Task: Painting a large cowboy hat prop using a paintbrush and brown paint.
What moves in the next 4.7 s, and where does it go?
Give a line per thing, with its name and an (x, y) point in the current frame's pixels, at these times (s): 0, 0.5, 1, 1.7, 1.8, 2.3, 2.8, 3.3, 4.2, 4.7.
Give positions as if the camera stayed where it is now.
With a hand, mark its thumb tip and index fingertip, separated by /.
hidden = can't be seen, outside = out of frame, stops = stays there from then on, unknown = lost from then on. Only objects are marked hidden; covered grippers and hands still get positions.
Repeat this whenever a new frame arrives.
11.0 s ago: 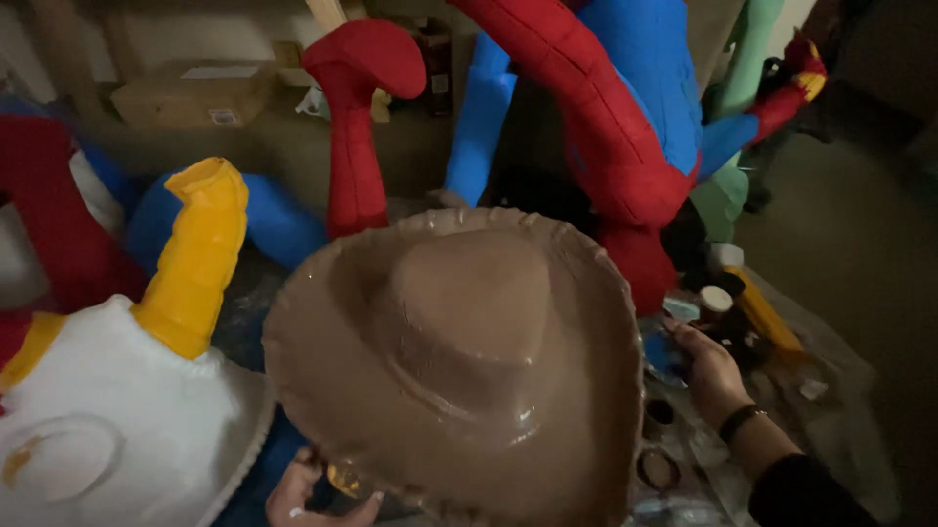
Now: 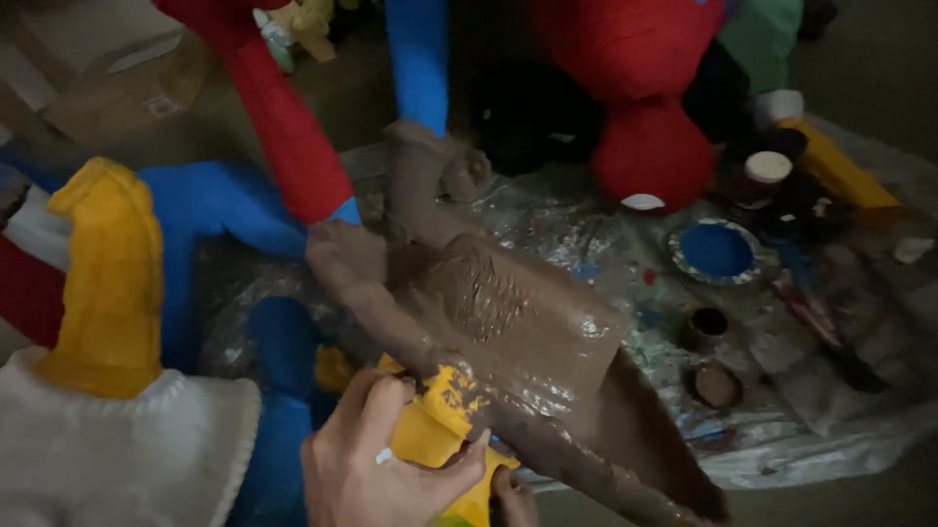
painted character head prop with brown cowboy hat: (491, 403) (579, 335) (588, 286) (556, 287) (542, 284) (468, 290) (412, 309) (475, 295) (514, 270) (500, 269)
wide paintbrush with grey-blue handle: hidden hidden hidden (724, 356) (707, 359) (653, 361) (623, 293) (851, 391) (743, 381) (751, 379)
left hand: (480, 433)/(426, 376) (567, 266)/(499, 203) (587, 136)/(523, 106) (559, 120)/(475, 83) (544, 123)/(449, 75) (463, 479)/(463, 447) (457, 486)/(448, 490) (439, 462)/(448, 440) (458, 440)/(458, 425) (457, 441)/(454, 428)

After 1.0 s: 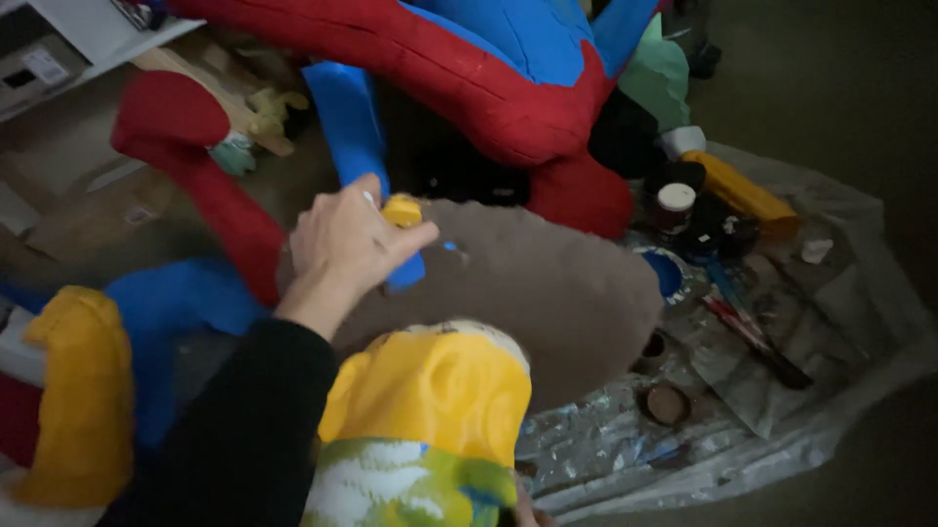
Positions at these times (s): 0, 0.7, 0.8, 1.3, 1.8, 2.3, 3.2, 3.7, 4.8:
painted character head prop with brown cowboy hat: (454, 351) (423, 357) (406, 358) (358, 368) (295, 397) (345, 378) (392, 346) (375, 348) (282, 400)
wide paintbrush with grey-blue handle: hidden (566, 398) (549, 404) (522, 409) (459, 360) (726, 405) (666, 404) (680, 400) (543, 306)
left hand: (428, 229)/(377, 211) (405, 220)/(338, 196) (384, 228)/(311, 197) outside/(352, 517) outside outside/(326, 514) (351, 510)/(345, 497) (347, 512)/(339, 501) outside

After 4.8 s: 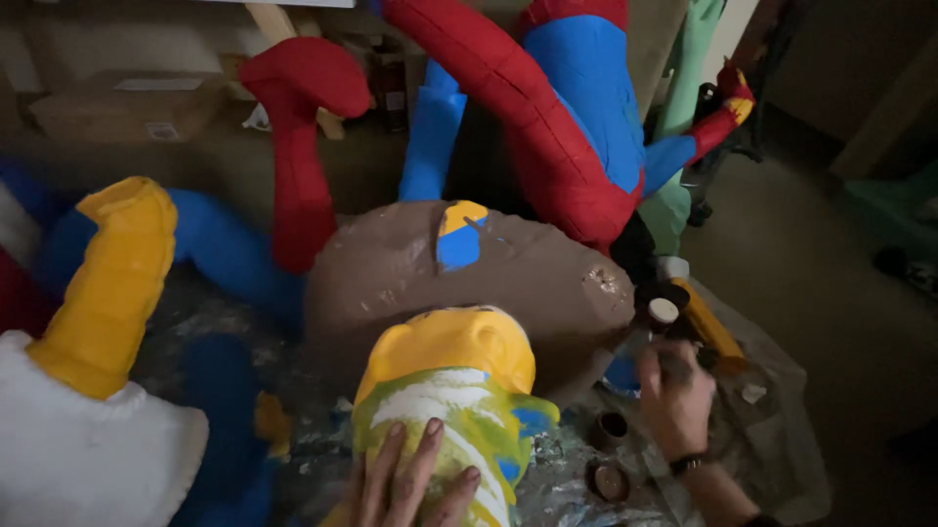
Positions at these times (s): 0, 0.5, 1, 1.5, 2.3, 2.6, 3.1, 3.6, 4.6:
painted character head prop with brown cowboy hat: (457, 351) (451, 353) (452, 354) (446, 354) (439, 353) (436, 349) (445, 347) (452, 342) (466, 351)
wide paintbrush with grey-blue handle: (655, 356) (568, 279) (627, 296) (587, 399) (581, 403) (573, 280) (610, 409) (661, 401) (590, 394)
left hand: (474, 492)/(471, 465) (469, 495)/(461, 476) (472, 507)/(461, 480) (469, 514)/(467, 475) (465, 510)/(466, 476) (466, 510)/(462, 474) (462, 505)/(462, 475) (456, 500)/(455, 476) (467, 499)/(470, 477)
right hand: (649, 348)/(654, 346) (572, 288)/(578, 276) (621, 305)/(630, 300) (590, 418)/(589, 398) (600, 410)/(579, 396) (575, 321)/(573, 308) (605, 428)/(602, 413) (679, 419)/(676, 408) (589, 391)/(593, 394)

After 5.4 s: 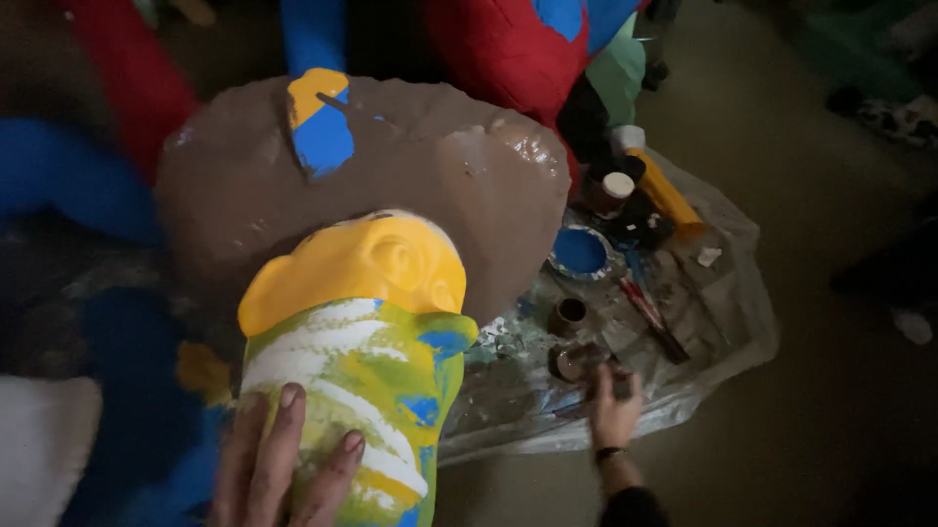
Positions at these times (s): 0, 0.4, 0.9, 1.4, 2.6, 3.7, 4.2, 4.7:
painted character head prop with brown cowboy hat: (359, 271) (356, 264) (346, 268) (320, 277) (299, 280) (279, 304) (286, 297) (258, 313)
wide paintbrush with grey-blue handle: (595, 369) (586, 359) (604, 366) (561, 209) (576, 185) (418, 85) (407, 67) (332, 79)
left hand: (351, 444)/(348, 430) (350, 444)/(347, 423) (357, 451)/(350, 434) (354, 468)/(347, 436) (365, 470)/(349, 437) (369, 479)/(352, 444) (374, 479)/(357, 442) (383, 455)/(346, 434)
right hand: (600, 366)/(606, 369) (584, 357)/(583, 350) (632, 354)/(628, 381) (577, 220)/(569, 217) (567, 180)/(561, 175) (430, 57)/(427, 67) (413, 51)/(405, 59) (336, 86)/(339, 72)

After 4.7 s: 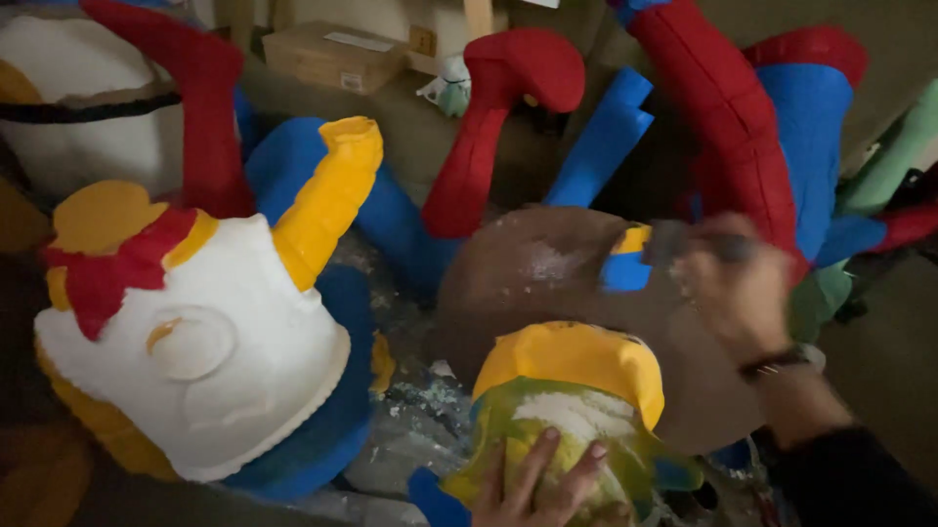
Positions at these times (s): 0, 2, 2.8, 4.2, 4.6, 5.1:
painted character head prop with brown cowboy hat: (576, 359) (573, 360) (582, 360) (606, 362) stops
wide paintbrush with grey-blue handle: (692, 243) (604, 281) (700, 349) (761, 421) (698, 357) (681, 445)
left hand: (620, 514)/(614, 478) outside/(611, 487) (613, 524)/(613, 497) (591, 514)/(605, 488) (599, 517)/(616, 493) (598, 522)/(616, 489)
right hand: (695, 248)/(697, 241) (588, 299)/(584, 280) (699, 370)/(693, 347) (760, 419)/(753, 419) (695, 356)/(710, 360) (674, 474)/(671, 450)

